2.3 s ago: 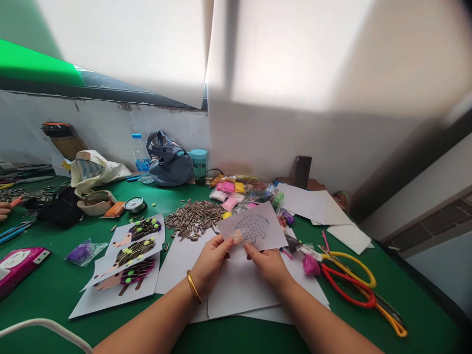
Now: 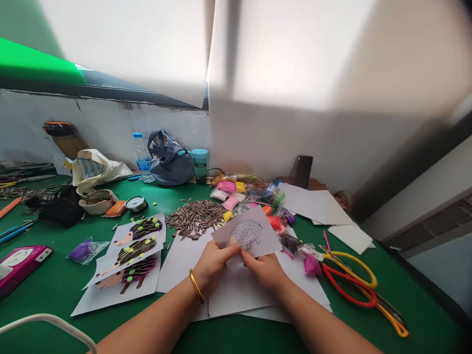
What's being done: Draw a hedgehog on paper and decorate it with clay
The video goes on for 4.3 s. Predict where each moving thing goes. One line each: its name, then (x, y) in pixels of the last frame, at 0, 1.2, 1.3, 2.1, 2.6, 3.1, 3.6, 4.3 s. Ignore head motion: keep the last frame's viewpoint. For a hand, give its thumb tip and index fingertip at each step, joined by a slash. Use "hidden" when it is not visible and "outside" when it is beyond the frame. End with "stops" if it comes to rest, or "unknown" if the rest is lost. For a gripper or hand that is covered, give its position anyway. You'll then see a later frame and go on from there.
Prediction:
white card with hedgehog drawing: (247, 233) (253, 227) stops
left hand: (242, 244)/(242, 231) (240, 241)/(242, 238) (238, 239)/(242, 239) (243, 246)/(242, 239) (240, 243)/(232, 234) (237, 241)/(236, 240) (238, 241)/(236, 240) (241, 244)/(231, 235)
right hand: (241, 249)/(237, 252) (247, 244)/(246, 251) (247, 244)/(246, 252) (247, 242)/(245, 244) (248, 241)/(245, 235) (247, 242)/(244, 242) (248, 242)/(248, 252) (246, 244)/(247, 257)

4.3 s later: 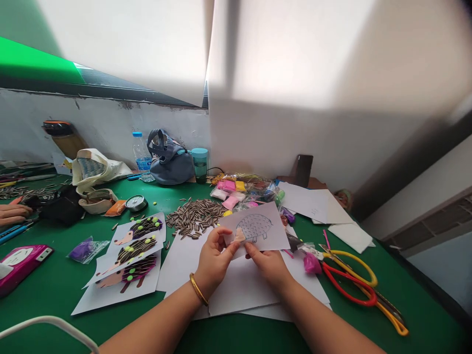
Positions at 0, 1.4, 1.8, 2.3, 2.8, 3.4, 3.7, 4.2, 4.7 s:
white card with hedgehog drawing: (254, 228) (249, 230) (247, 232) (256, 226) (254, 227) (255, 226) (254, 226) (252, 243) (252, 259)
left hand: (241, 243)/(231, 234) (234, 235)/(227, 223) (232, 234)/(224, 221) (239, 238)/(235, 246) (240, 238)/(242, 237) (237, 237)/(238, 242) (236, 237)/(238, 240) (235, 242)/(232, 248) (237, 263)/(229, 264)
right hand: (246, 243)/(247, 256) (243, 248)/(242, 253) (242, 249)/(241, 255) (248, 240)/(245, 237) (246, 243)/(245, 249) (247, 241)/(244, 240) (247, 241)/(244, 239) (267, 233)/(262, 219) (265, 244)/(260, 228)

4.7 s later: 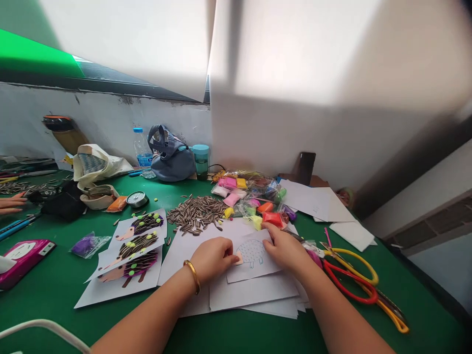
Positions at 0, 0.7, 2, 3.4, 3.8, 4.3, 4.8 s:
white card with hedgehog drawing: (252, 256) (241, 260) (248, 262) (251, 254) stops
pink clay sculpting tool: (290, 249) (290, 249) (290, 249) (275, 262) (275, 259) (272, 267) (272, 268)
left hand: (237, 259)/(229, 261) (232, 244)/(232, 243) (250, 294)/(256, 259) (250, 296)/(257, 269) (253, 300)/(258, 266) (254, 298)/(257, 263) (255, 298)/(258, 262)
right hand: (266, 241)/(261, 225) (274, 226)/(269, 212) (281, 266)/(272, 250) (269, 259)/(265, 257) (271, 258)/(268, 261) (267, 262)/(268, 269) (267, 264)/(268, 270)

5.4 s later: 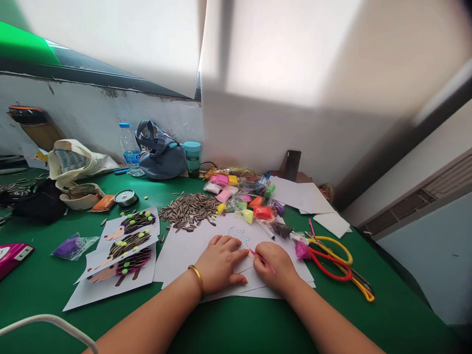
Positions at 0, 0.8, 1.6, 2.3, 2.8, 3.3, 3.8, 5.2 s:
left hand: (249, 286)/(250, 253) (253, 289)/(252, 254) (250, 284)/(249, 254) (244, 271)/(249, 248) stops

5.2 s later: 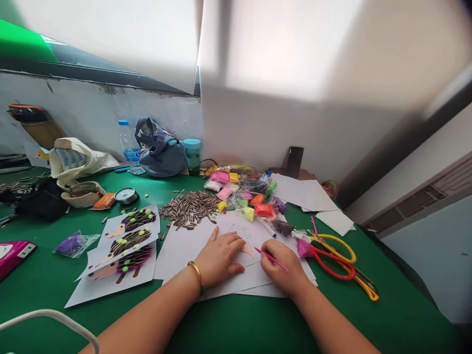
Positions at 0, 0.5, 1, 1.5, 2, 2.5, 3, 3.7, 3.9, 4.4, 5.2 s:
white card with hedgehog drawing: (245, 241) (245, 241) (245, 240) (245, 240) (245, 241) (234, 238) (237, 252) (244, 248) stops
pink clay sculpting tool: (271, 259) (270, 258) (269, 257) (270, 257) (274, 253) (270, 268) (269, 281) (270, 275) (268, 272) (267, 258) (269, 257)
left hand: (244, 270)/(249, 245) (245, 270)/(248, 245) (244, 270)/(248, 245) (244, 270)/(248, 243) (236, 270)/(245, 237) (218, 255)/(227, 240) (213, 252)/(224, 243) (233, 257)/(230, 246) (231, 255)/(230, 245) (232, 257)/(235, 246) (232, 257)/(236, 246)
right hand: (266, 254)/(265, 258) (266, 257)/(264, 261) (266, 257)/(265, 260) (266, 256)/(264, 260) (264, 249)/(257, 246) (258, 260)/(247, 255) (254, 268)/(244, 267) (254, 265)/(244, 263) (254, 263)/(246, 262) (273, 245)/(264, 242) (265, 215)/(264, 202)

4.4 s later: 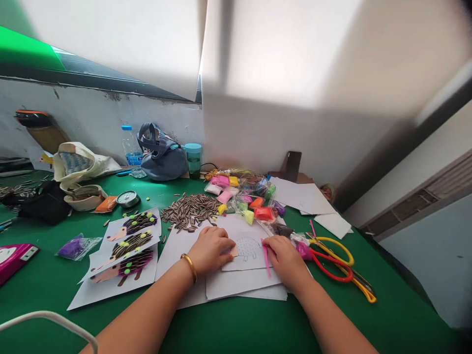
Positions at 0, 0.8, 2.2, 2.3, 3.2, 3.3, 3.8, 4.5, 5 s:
red clay packet: (264, 213) (261, 214) (239, 223) stops
brown clay in clear wrapper: hidden hidden (269, 212) (269, 211) (242, 228) (242, 230) (240, 233) (239, 235) (240, 241)
left hand: (233, 259)/(235, 249) (233, 260)/(236, 249) (235, 252)/(236, 242) (235, 252)/(236, 242) (231, 231)/(229, 230) (232, 232)/(230, 231) (234, 236)/(237, 229) (234, 237)/(238, 234) (237, 242)/(242, 238)
right hand: (273, 248)/(263, 245) (265, 217)/(264, 206) (275, 215)/(275, 212) (275, 215)/(274, 211) (248, 235)/(238, 224) (247, 237)/(237, 223) (242, 238)/(234, 230) (238, 240)/(235, 235) (241, 240)/(239, 247)

